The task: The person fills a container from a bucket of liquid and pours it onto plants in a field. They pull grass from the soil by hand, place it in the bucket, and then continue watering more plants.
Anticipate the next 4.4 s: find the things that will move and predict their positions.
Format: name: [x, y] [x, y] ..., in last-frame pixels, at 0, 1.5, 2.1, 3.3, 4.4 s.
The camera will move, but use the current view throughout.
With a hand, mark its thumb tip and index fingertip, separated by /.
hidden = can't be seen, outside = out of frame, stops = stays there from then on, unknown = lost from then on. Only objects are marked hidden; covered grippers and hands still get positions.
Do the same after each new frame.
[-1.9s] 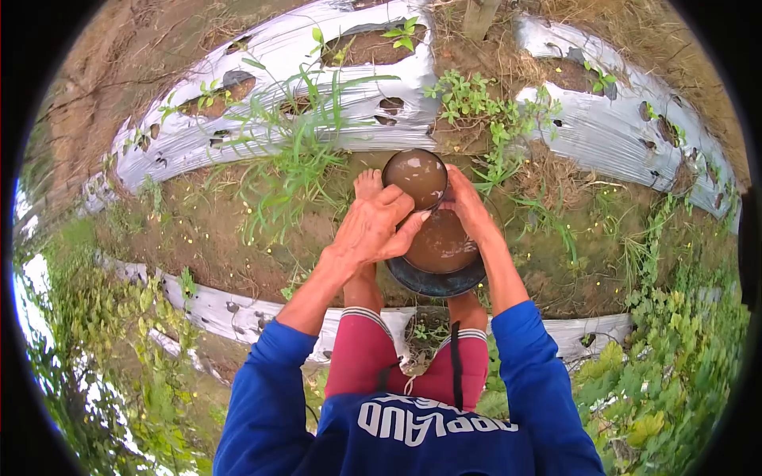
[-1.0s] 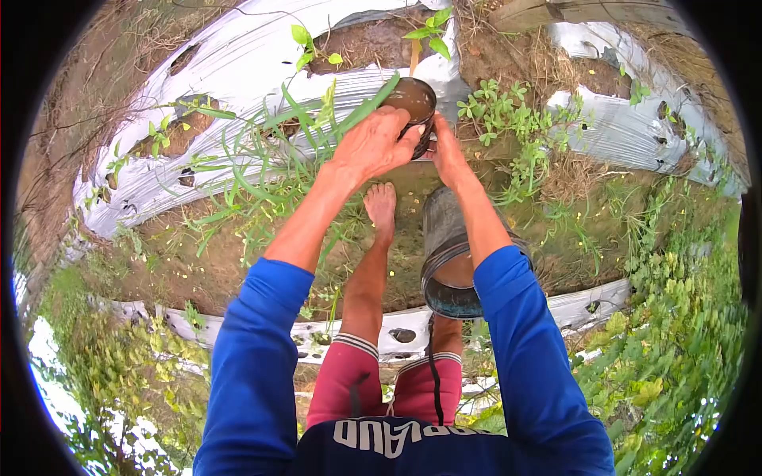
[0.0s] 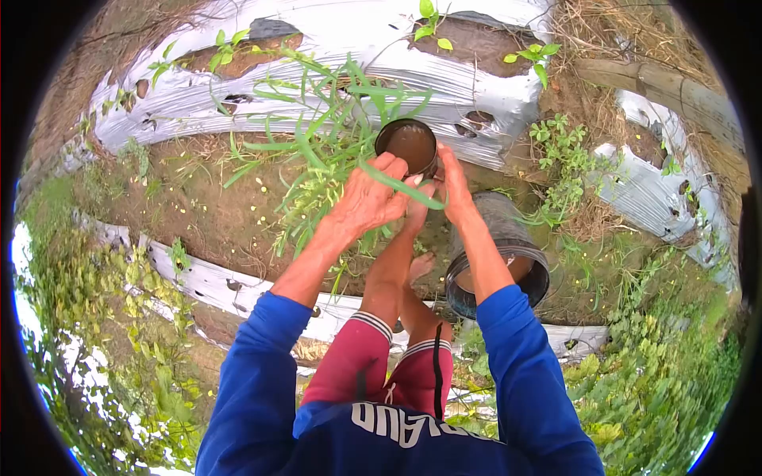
small black ribbed container: [407, 149] [294, 241] [296, 240] [291, 221] [294, 228]
clump of long green grass: [333, 149] [441, 132] [396, 214] [405, 252] [427, 195]
left hand: [411, 181]/[396, 178] [298, 256]/[298, 256] [302, 255]/[299, 254] [296, 239]/[294, 238] [295, 242]/[293, 244]
right hand: [443, 148]/[425, 143] [364, 163]/[361, 139] [366, 171]/[379, 173] [379, 216]/[393, 219] [405, 179]/[411, 183]

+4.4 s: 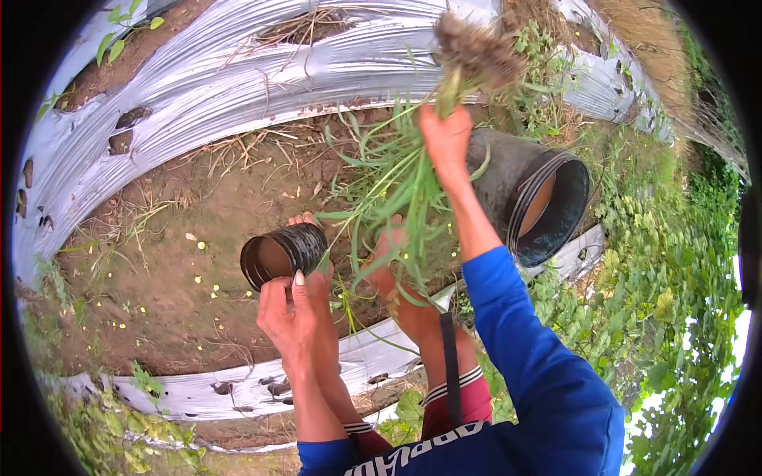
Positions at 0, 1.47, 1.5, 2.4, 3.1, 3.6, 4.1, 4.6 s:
small black ribbed container: [283, 255] [425, 235] [431, 236] [135, 99] [51, 159] [52, 169] [294, 117] [570, 225]
clump of long green grass: [417, 155] [531, 78] stops
left hand: [297, 277]/[293, 283] [434, 269]/[427, 269] [440, 271]/[434, 269] [147, 104]/[135, 121] [52, 149]/[52, 166] [53, 140]/[53, 151] [277, 194]/[256, 179] [580, 220]/[560, 221]
right hand: [427, 110]/[431, 117] [594, 177]/[601, 163] [596, 190]/[605, 177] [333, 200]/[330, 187] [93, 132]/[104, 141] [154, 179]/[165, 186] [284, 275]/[289, 271] [401, 321]/[390, 327]

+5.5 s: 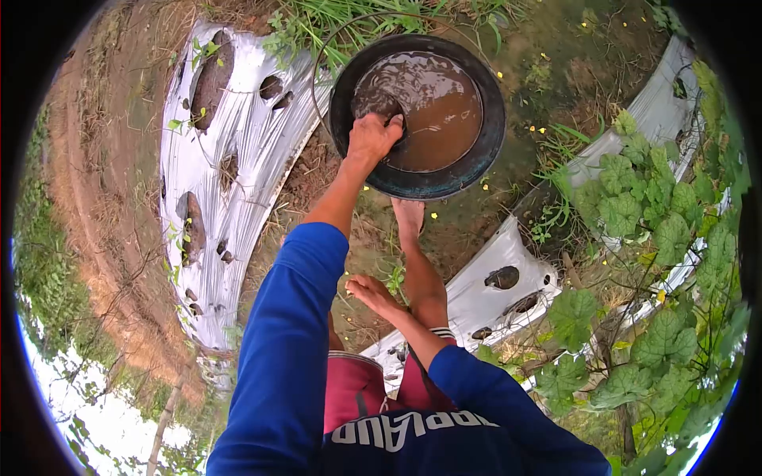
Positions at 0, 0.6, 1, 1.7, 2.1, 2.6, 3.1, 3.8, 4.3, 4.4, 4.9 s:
small black ribbed container: [379, 117] [256, 282] [228, 345] [209, 346] [201, 326] [197, 326] [202, 336] [200, 351] [199, 350] [198, 351] [203, 362]
left hand: [398, 117]/[383, 123] [277, 312]/[273, 306] [240, 358]/[241, 355] [208, 358]/[211, 357] [199, 337]/[202, 336] [194, 335]/[198, 336] [194, 341]/[199, 342] [197, 358]/[200, 358] [193, 354]/[198, 354] [194, 357]/[199, 357] [197, 366]/[201, 367]
right hand: [349, 284]/[357, 292] [355, 309]/[356, 294] [302, 327]/[308, 323] [208, 337]/[217, 336] [205, 320]/[212, 322] [201, 321]/[209, 324] [204, 330]/[212, 330] [201, 347]/[208, 346] [199, 347]/[207, 346] [198, 348]/[206, 348] [202, 356]/[209, 356]

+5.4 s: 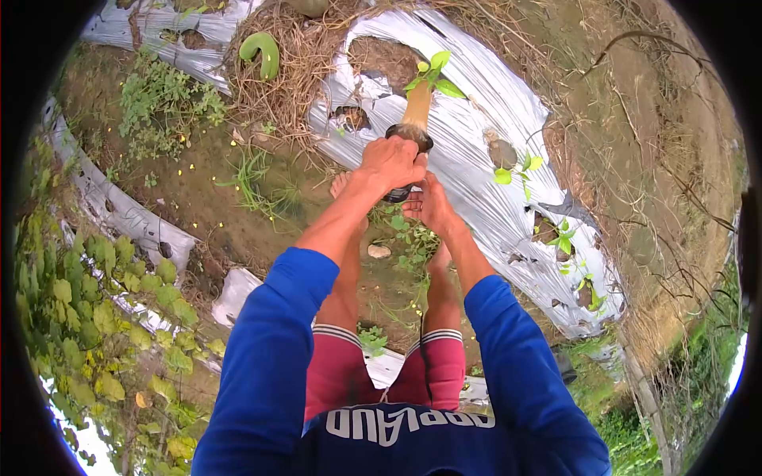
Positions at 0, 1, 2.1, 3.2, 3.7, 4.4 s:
small black ribbed container: [406, 157] [241, 352] [552, 361] hidden [592, 386] [585, 407]
left hand: [420, 159]/[402, 162] [250, 357]/[241, 352] [560, 363]/[547, 358] [584, 390]/[584, 384] [596, 388]/[594, 384] [590, 410]/[585, 410]
right hand: [424, 169]/[405, 182] [461, 372]/[449, 369] [434, 425]/[429, 421] [521, 423]/[518, 422] [542, 414]/[539, 413] [585, 385]/[580, 375]

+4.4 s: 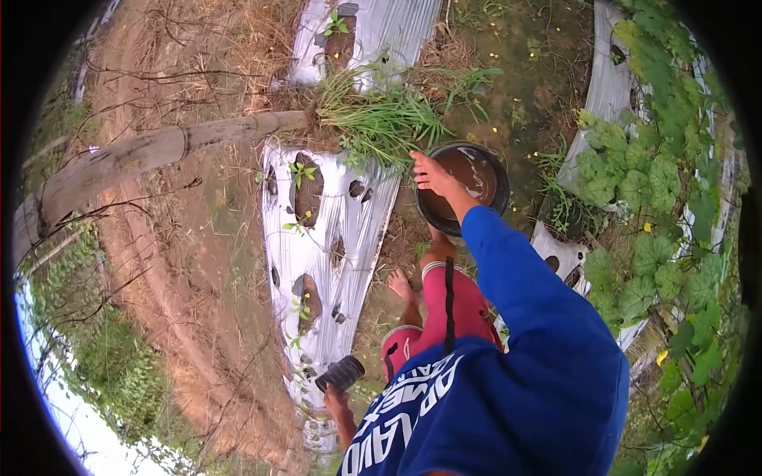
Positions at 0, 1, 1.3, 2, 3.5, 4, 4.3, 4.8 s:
small black ribbed container: [341, 376] [402, 413] [467, 399] [462, 401] [414, 462] [399, 468] [392, 468] [374, 471]
large black bucket: [462, 188] [458, 185] [453, 182] [395, 256] [357, 426] [353, 436] [349, 441] [337, 450]
left hand: [331, 384]/[340, 386] [399, 422]/[410, 417] [470, 404]/[469, 405] [460, 406]/[467, 400] [413, 463]/[418, 461] [399, 470]/[403, 468] [390, 469]/[394, 468] [372, 471]/[376, 470]
right hand: [413, 153]/[415, 159] [454, 191]/[449, 206] [448, 185]/[442, 199] [379, 281]/[390, 278] [343, 445]/[346, 445] [343, 451]/[346, 453] [338, 456]/[342, 457] [329, 462]/[332, 463]

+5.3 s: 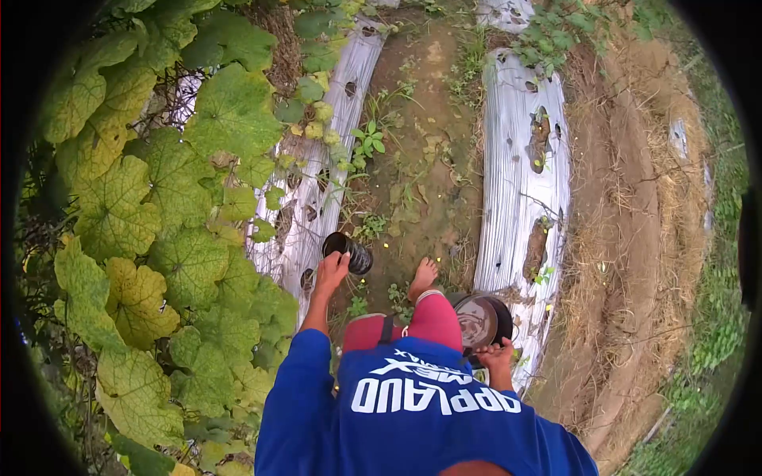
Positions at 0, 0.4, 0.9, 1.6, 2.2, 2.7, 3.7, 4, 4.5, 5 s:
small black ribbed container: [348, 253] [337, 208] [381, 93] [429, 19] [445, 53] [442, 75] [458, 49] [486, 55] [528, 182] [531, 334]
large black bucket: [479, 325] [487, 224] [470, 111] [447, 63] [444, 70] [444, 70] [444, 70] [444, 70] [444, 70] hidden
left hand: [348, 257]/[339, 265] [340, 200]/[332, 211] [386, 91]/[379, 101] [433, 20]/[427, 23] [447, 51]/[440, 54] [446, 65]/[441, 70] [463, 45]/[456, 46] [488, 54]/[479, 53] [523, 179]/[520, 171] [527, 330]/[529, 327]
right hand: [503, 337]/[498, 347] [512, 213]/[512, 224] [479, 77]/[484, 82] [455, 31]/[453, 37] [484, 59]/[474, 63] [482, 60]/[477, 70] [469, 154]/[456, 164] [483, 193]/[466, 194] [502, 242]/[486, 240] [506, 345]/[498, 335]

